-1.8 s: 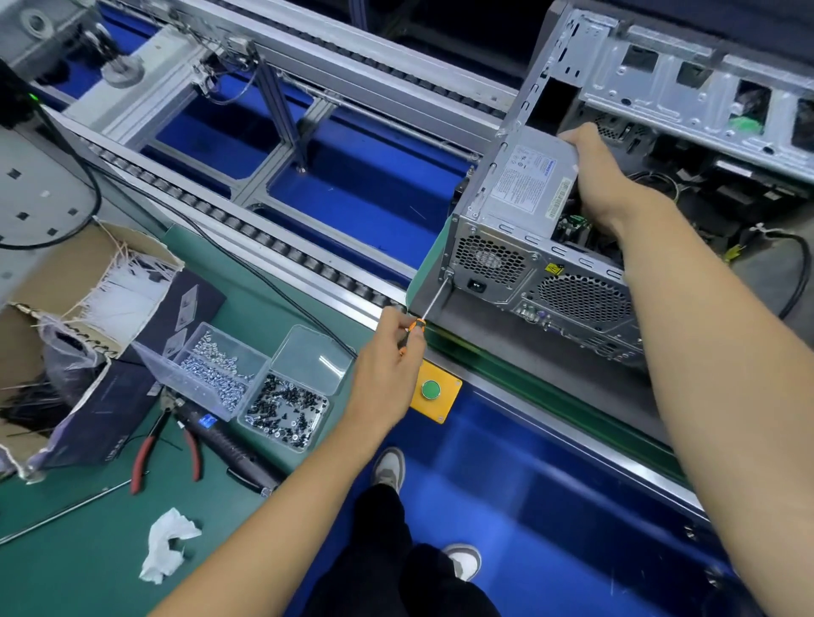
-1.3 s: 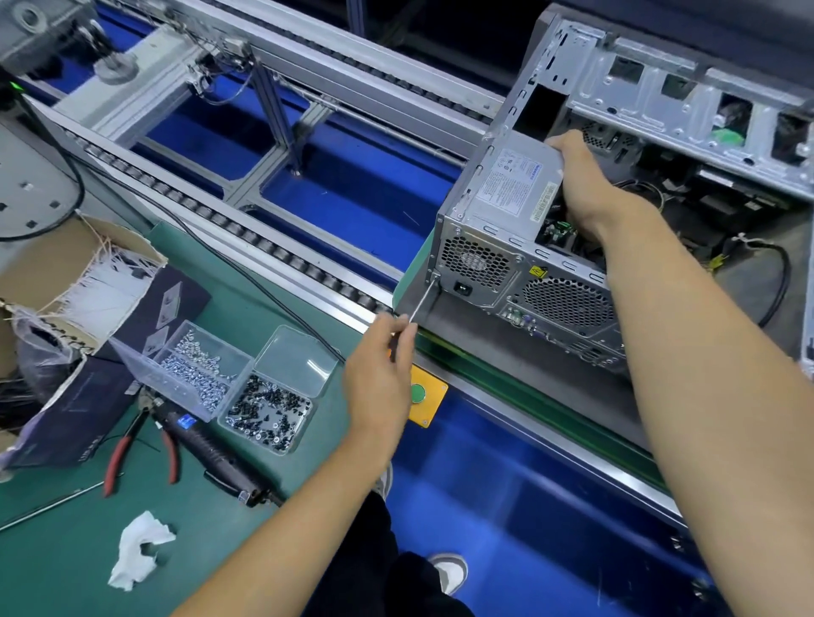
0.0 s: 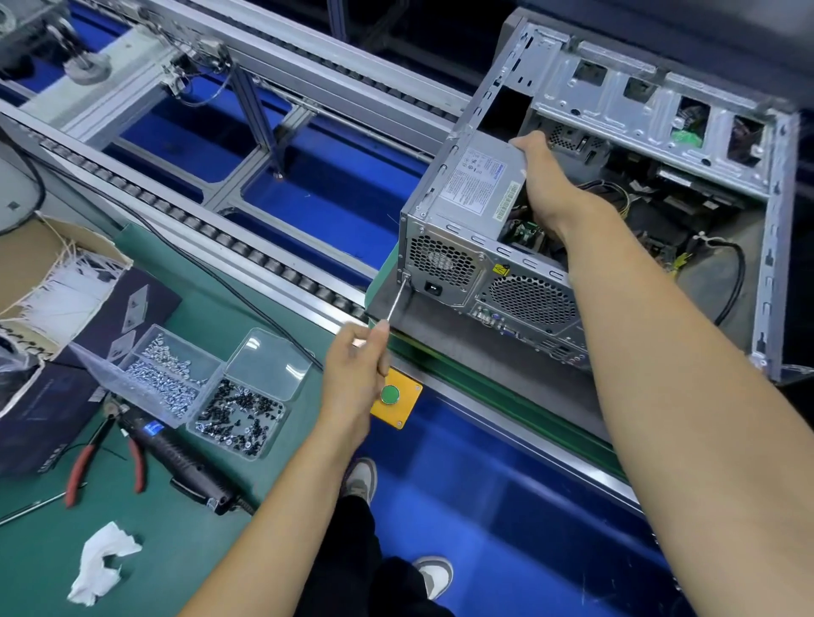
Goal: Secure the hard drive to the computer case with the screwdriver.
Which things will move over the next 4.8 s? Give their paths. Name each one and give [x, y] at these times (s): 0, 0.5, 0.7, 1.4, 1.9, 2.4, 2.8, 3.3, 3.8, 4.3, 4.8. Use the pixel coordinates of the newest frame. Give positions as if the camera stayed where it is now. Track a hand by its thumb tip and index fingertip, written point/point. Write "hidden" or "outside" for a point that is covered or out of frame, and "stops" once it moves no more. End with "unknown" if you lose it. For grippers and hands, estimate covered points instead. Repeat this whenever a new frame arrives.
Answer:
orange and black screwdriver: [385, 327] [384, 326] [379, 325] [377, 329] [754, 116] outside outside outside outside [613, 304] [416, 395]
left hand: [382, 321]/[376, 344] [380, 326]/[375, 339] [384, 330]/[377, 339] [381, 335]/[375, 339] [700, 167]/[696, 131] [785, 351]/[777, 324] [735, 353]/[737, 340] [745, 348]/[745, 331] outside [609, 193]/[611, 201] [428, 324]/[432, 334]
right hand: [515, 137]/[508, 176] [512, 139]/[512, 174] [511, 139]/[507, 176] [522, 139]/[514, 164] [692, 134]/[635, 159] outside outside outside outside [606, 325]/[596, 342] [414, 421]/[423, 425]

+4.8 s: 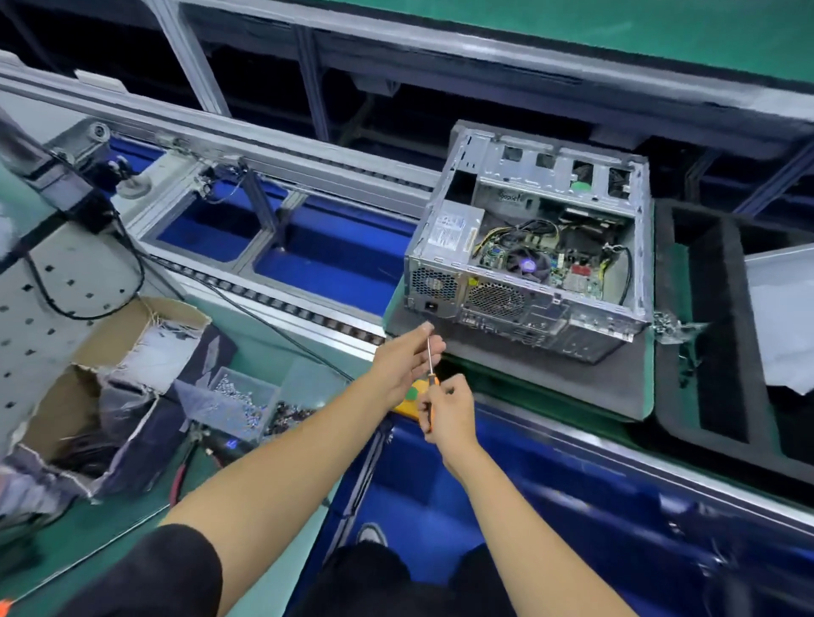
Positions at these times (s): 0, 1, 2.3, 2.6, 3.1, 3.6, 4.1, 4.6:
orange and black screwdriver: [431, 377] [449, 367] [447, 366] [447, 366] [443, 366] [442, 365] stops
left hand: [431, 327]/[435, 336] [451, 320]/[446, 328] [449, 320]/[447, 328] [448, 319]/[447, 328] [450, 320]/[446, 329] [447, 320]/[444, 325] [446, 336]/[432, 332] [432, 373]/[448, 381]
right hand: [432, 396]/[439, 395] [449, 375]/[453, 384] [447, 375]/[451, 381] [446, 376]/[450, 381] [441, 376]/[444, 382] [441, 376]/[444, 382] [445, 374]/[444, 386] [436, 380]/[424, 379]

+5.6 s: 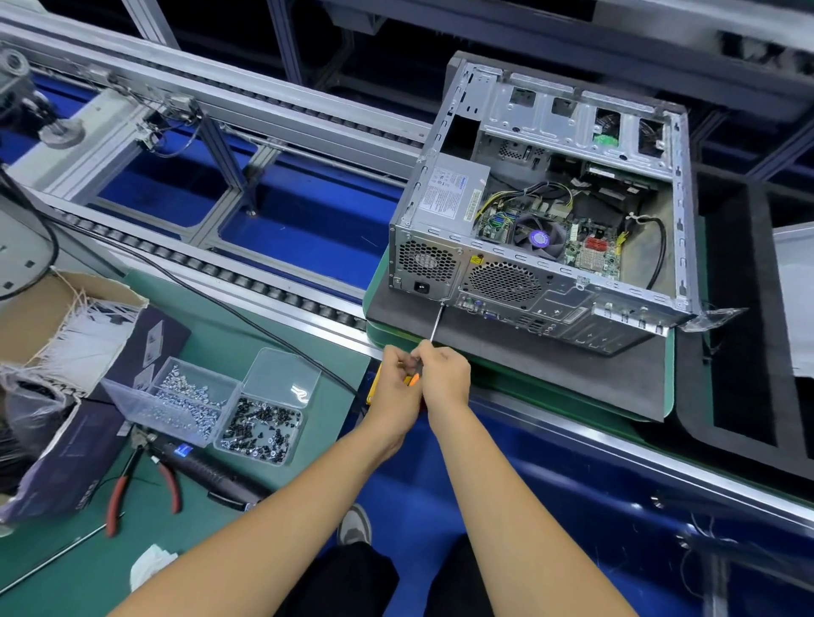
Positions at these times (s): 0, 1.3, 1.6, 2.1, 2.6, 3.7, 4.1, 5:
left hand: [429, 377]/[418, 371] [432, 375]/[428, 374] [420, 371]/[416, 376] [418, 363]/[413, 369] [425, 376]/[409, 370] [419, 362]/[417, 378] [426, 347]/[430, 367] [428, 345]/[426, 364]
right hand: [417, 352]/[411, 358] [421, 350]/[412, 347] [421, 353]/[402, 352] [416, 355]/[414, 360] [409, 358]/[405, 360] [439, 343]/[439, 360] [475, 165]/[495, 139] [471, 188]/[480, 175]

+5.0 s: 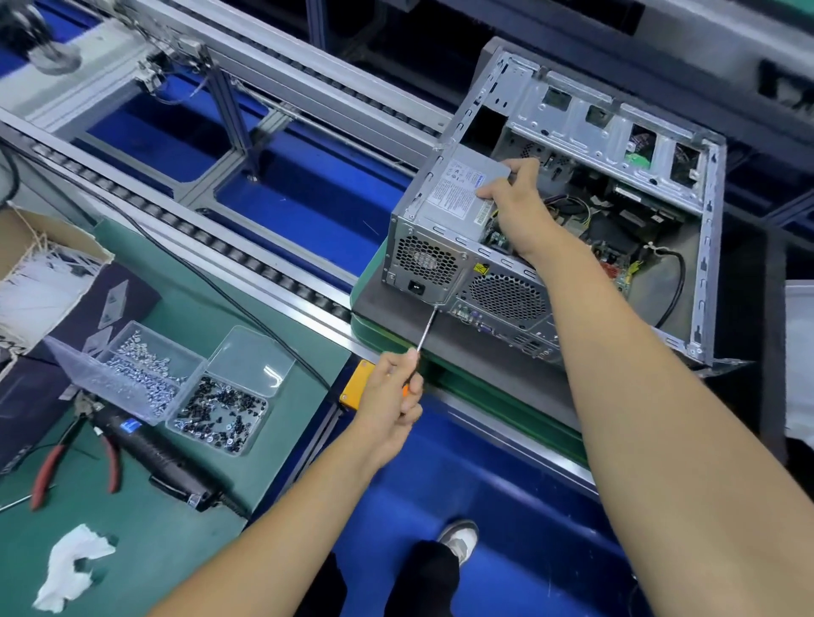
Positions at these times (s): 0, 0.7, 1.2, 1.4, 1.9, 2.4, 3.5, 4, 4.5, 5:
left hand: [413, 352]/[408, 372] [411, 349]/[415, 364] [404, 359]/[408, 358] [411, 356]/[424, 366] [409, 356]/[411, 361] [413, 356]/[408, 358] [416, 349]/[416, 367] [411, 355]/[416, 362] [419, 349]/[409, 369] [420, 353]/[412, 374]

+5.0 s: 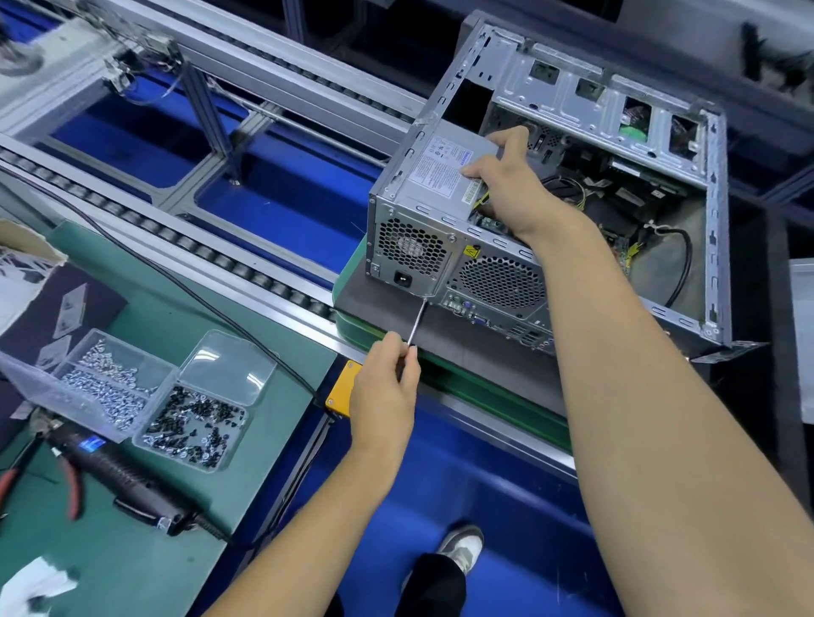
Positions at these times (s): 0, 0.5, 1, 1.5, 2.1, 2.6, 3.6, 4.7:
orange and black screwdriver: [408, 347] [394, 338] [658, 166] outside outside [775, 358] [787, 348] [781, 342]
small clear plastic bag of screws: [731, 351] [731, 351] [731, 351] [731, 351] [735, 341] [705, 340] [705, 351] [710, 343]
left hand: [410, 349]/[402, 372] [402, 344]/[399, 343] [639, 207]/[644, 182] outside [724, 308]/[740, 322] [701, 338]/[717, 317] [695, 332]/[699, 324] [696, 307]/[705, 304]
right hand: [470, 163]/[483, 152] [471, 163]/[487, 141] [642, 165]/[594, 178] outside [791, 377]/[783, 399] [727, 346]/[762, 371] [746, 356]/[786, 368] [747, 353]/[779, 362]

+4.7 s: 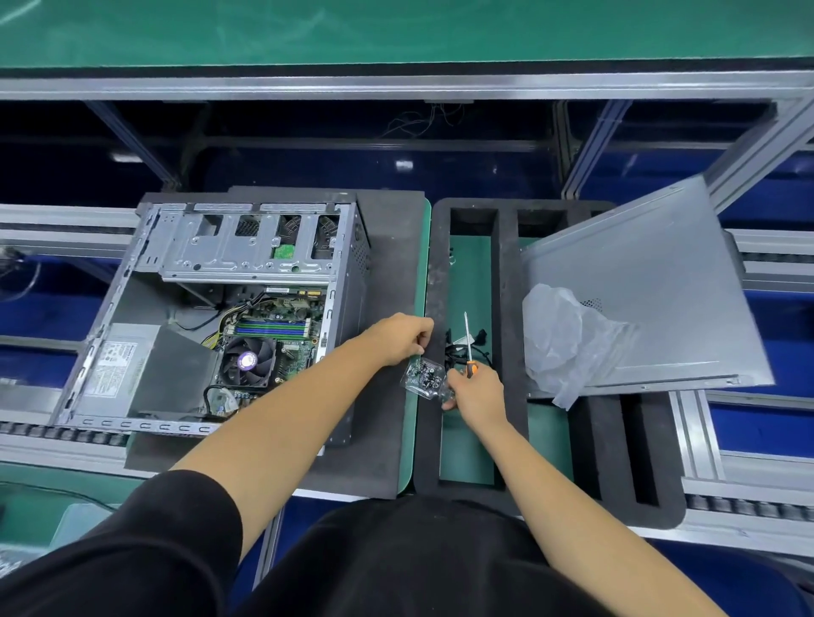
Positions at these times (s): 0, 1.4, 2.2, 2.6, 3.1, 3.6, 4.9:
left hand: [415, 350]/[418, 347] [430, 370]/[430, 367] [421, 344]/[421, 335] [398, 332]/[411, 328] [414, 382]/[423, 372] [415, 356]/[419, 352] [424, 376]/[427, 368]

